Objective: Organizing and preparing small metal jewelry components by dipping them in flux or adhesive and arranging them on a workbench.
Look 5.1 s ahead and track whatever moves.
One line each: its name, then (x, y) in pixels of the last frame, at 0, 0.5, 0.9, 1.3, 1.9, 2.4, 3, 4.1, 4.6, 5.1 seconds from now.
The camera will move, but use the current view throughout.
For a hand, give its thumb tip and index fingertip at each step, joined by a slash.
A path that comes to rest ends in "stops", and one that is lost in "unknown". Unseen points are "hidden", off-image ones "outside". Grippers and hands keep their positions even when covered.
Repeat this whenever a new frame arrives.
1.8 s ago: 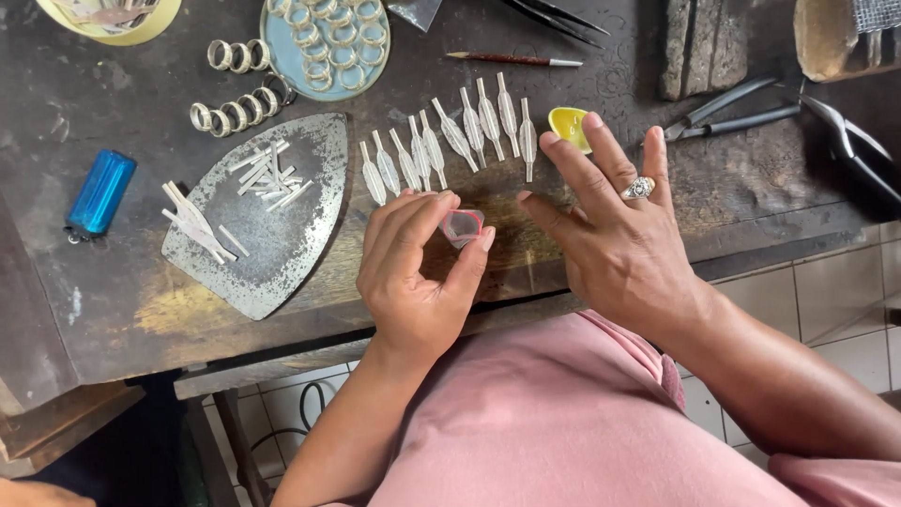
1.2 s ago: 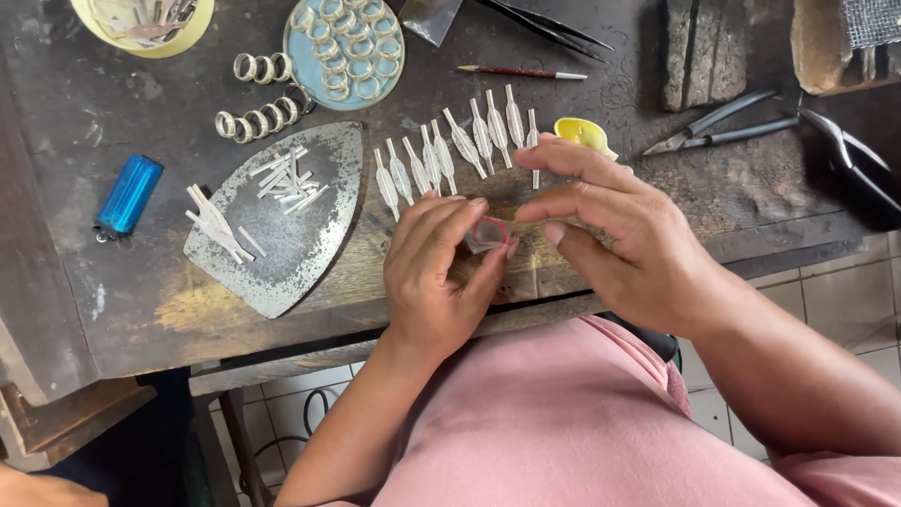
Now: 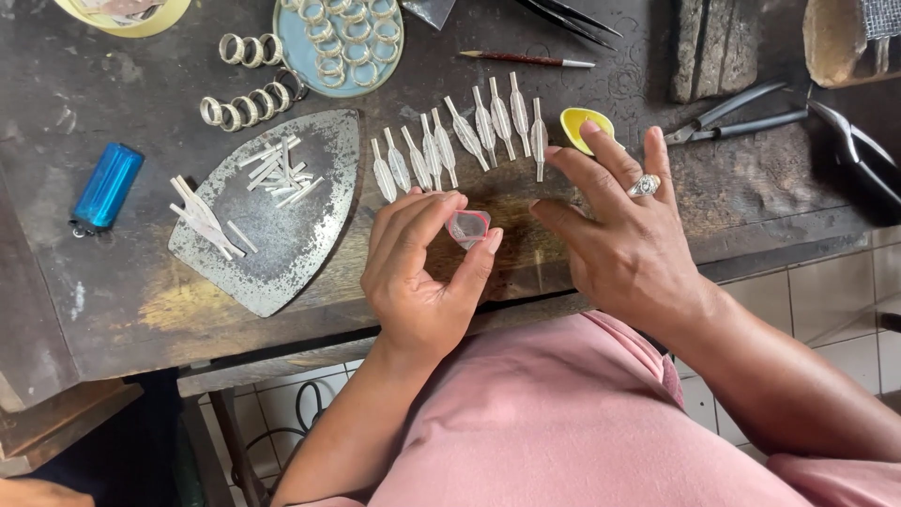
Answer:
small clear zip bag with red seal: (469, 228) (488, 234) (462, 225) (474, 226) (488, 234) (423, 229) (428, 227) (505, 234) (498, 245) (514, 223)
left hand: (490, 226)/(455, 202) (506, 244)/(483, 206) (488, 227)/(453, 200) (494, 230)/(463, 203) (507, 248)/(484, 210) (434, 232)/(397, 208) (442, 233)/(407, 209) (524, 251)/(502, 212) (529, 257)/(509, 210) (541, 239)/(528, 216)
right hand: (579, 220)/(537, 210) (515, 236)/(514, 232) (579, 229)/(527, 221) (584, 225)/(534, 207) (513, 238)/(488, 228) (536, 252)/(478, 233) (516, 250)/(492, 243) (537, 238)/(526, 234) (529, 265)/(511, 240) (551, 228)/(543, 202)

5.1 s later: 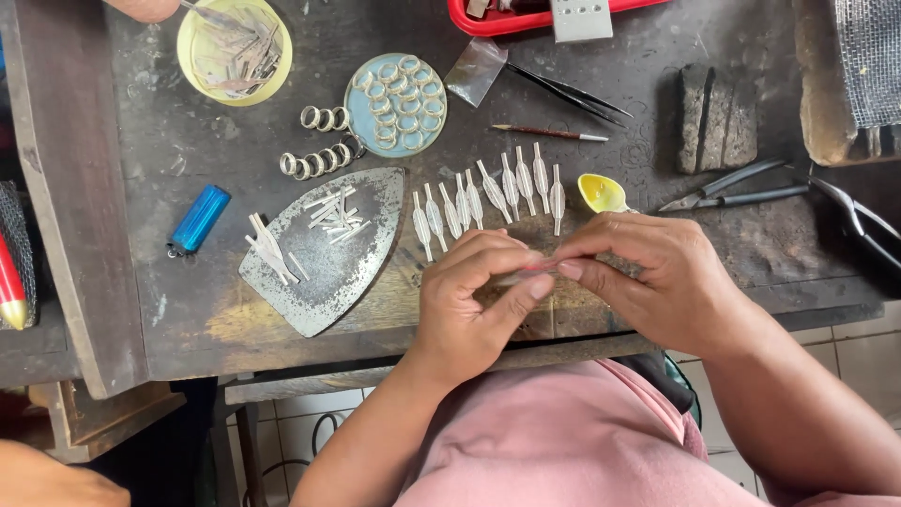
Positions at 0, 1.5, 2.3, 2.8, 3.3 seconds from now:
small clear zip bag with red seal: (532, 270) (480, 55) stops
small yellow spoon-shaped dish: (602, 194) (602, 194) (601, 212) stops
left hand: (549, 283)/(540, 263) (503, 157)/(498, 139) (518, 305)/(503, 320) (542, 269)/(550, 251) (582, 322)/(539, 115)
right hand: (560, 275)/(554, 253) (651, 79)/(630, 66) (629, 240)/(627, 191) (630, 248)/(627, 227) (712, 160)/(661, 139)

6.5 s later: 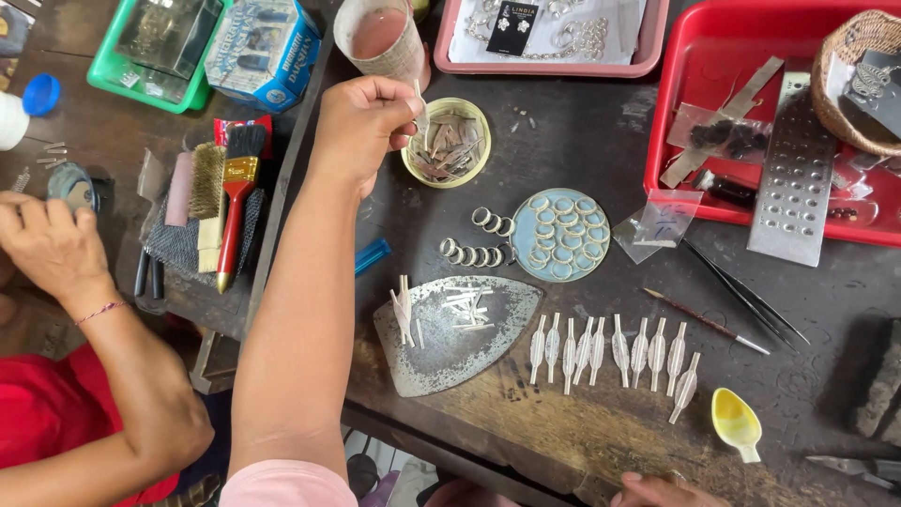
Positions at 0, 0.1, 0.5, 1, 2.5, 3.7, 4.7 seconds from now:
flat silver ring blank: (422, 117) (421, 128) (427, 182) hidden hidden hidden (488, 248)
left hand: (419, 108)/(419, 107) (418, 126)/(416, 114) (415, 182)/(427, 142) (444, 124)/(445, 131) (445, 146)/(436, 138) (455, 132)/(438, 121) (488, 247)/(494, 222)

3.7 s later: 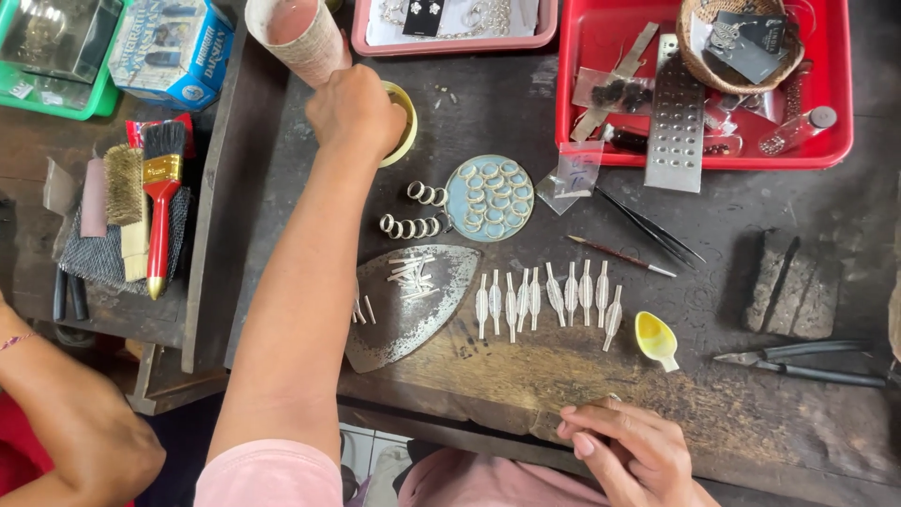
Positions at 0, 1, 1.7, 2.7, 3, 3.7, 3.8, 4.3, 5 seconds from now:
thin red-handled paintbrush: (621, 256) (621, 256) (621, 256) (621, 256) (612, 247) (718, 300) (732, 340) hidden hidden
flat silver ring blank: hidden (431, 195) (477, 248) (557, 380) (562, 371) (555, 373) (556, 374) (566, 366) (561, 377)
left hand: (387, 107)/(370, 98) (426, 196)/(429, 174) (454, 257)/(476, 235) (558, 411)/(556, 396) (566, 424)/(560, 395) (553, 418)/(538, 399) (560, 420)/(546, 402) (575, 415)/(563, 396) (500, 432)/(509, 435)
right hand: (581, 436)/(567, 417) (577, 430)/(565, 410) (575, 433)/(564, 412) (697, 285)/(687, 271) (651, 262)/(629, 253) (708, 327)/(706, 266) (726, 376)/(722, 315) (634, 404)/(629, 394) (627, 455)/(623, 448)

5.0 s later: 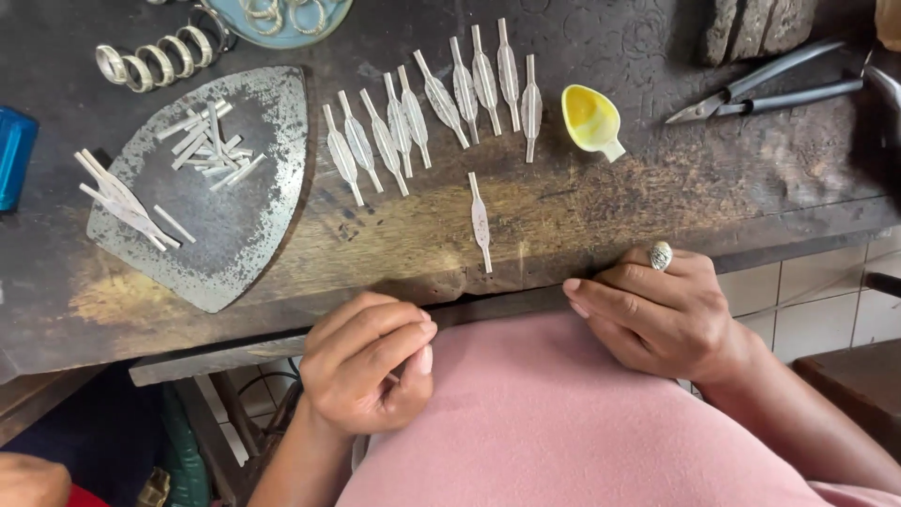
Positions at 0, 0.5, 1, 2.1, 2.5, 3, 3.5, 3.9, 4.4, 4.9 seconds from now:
thin red-handled paintbrush: hidden hidden hidden hidden (515, 387) (618, 348) (537, 382) (696, 353) (636, 309) (629, 207)
wooden workbench drawer: (514, 304) (511, 317) (507, 366) (522, 365) (522, 365) (522, 365) (522, 365) (522, 365) (528, 366) (513, 324)
left hand: (417, 334)/(431, 329) (463, 346)/(453, 324) (461, 388)/(462, 375) (438, 382)/(451, 374) (463, 436)/(459, 391) (500, 367)/(496, 327) (516, 391)/(522, 369) (493, 421)/(485, 383) (453, 380)/(443, 375) (442, 329)/(439, 328)
right hand: (576, 292)/(570, 286) (538, 342)/(529, 311) (549, 376)/(537, 353) (469, 319)/(481, 320) (518, 415)/(505, 401) (630, 364)/(604, 347) (579, 404)/(550, 390) (675, 375)/(661, 344) (643, 319)/(643, 317) (624, 215)/(625, 198)

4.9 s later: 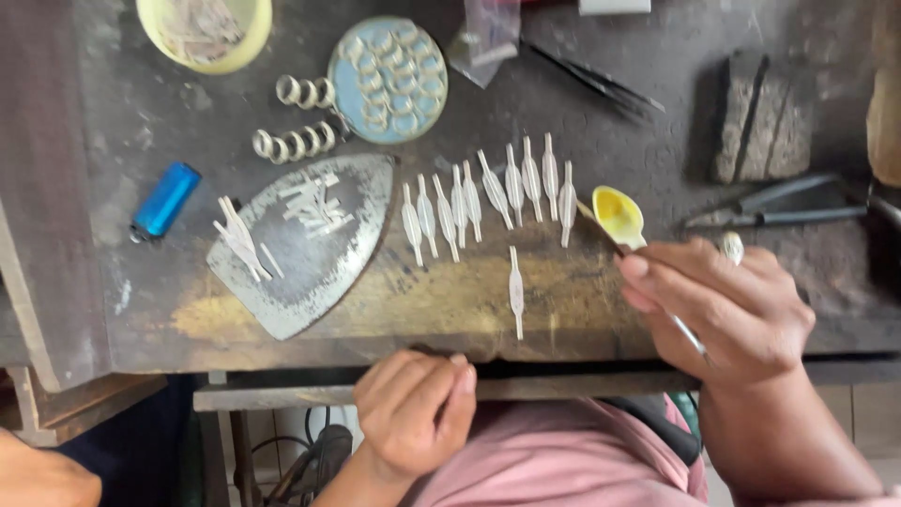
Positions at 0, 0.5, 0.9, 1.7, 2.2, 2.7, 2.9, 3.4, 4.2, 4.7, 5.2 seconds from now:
thin red-handled paintbrush: (641, 276) (632, 286) (485, 172) outside outside outside outside outside (644, 355) (592, 395) (601, 351)
flat silver ring blank: hidden hidden hidden hidden hidden hidden (253, 4) outside (580, 301) (573, 295) (560, 294)
wooden workbench drawer: (535, 387) (235, 390) stops
left hand: (469, 362)/(466, 365) (516, 342)/(496, 290) (504, 332)/(486, 283) (459, 285)/(455, 287) (477, 311)/(470, 297) (494, 315)/(466, 303) (491, 315)/(467, 300) (480, 325)/(464, 313) (549, 365)/(535, 340) (576, 365)/(563, 317) (570, 368)/(556, 333)
right hand: (633, 277)/(635, 265) (621, 283)/(611, 268) (359, 138)/(366, 135) outside outside outside outside outside (636, 327)/(616, 308) (614, 371)/(571, 327) (627, 332)/(582, 284)

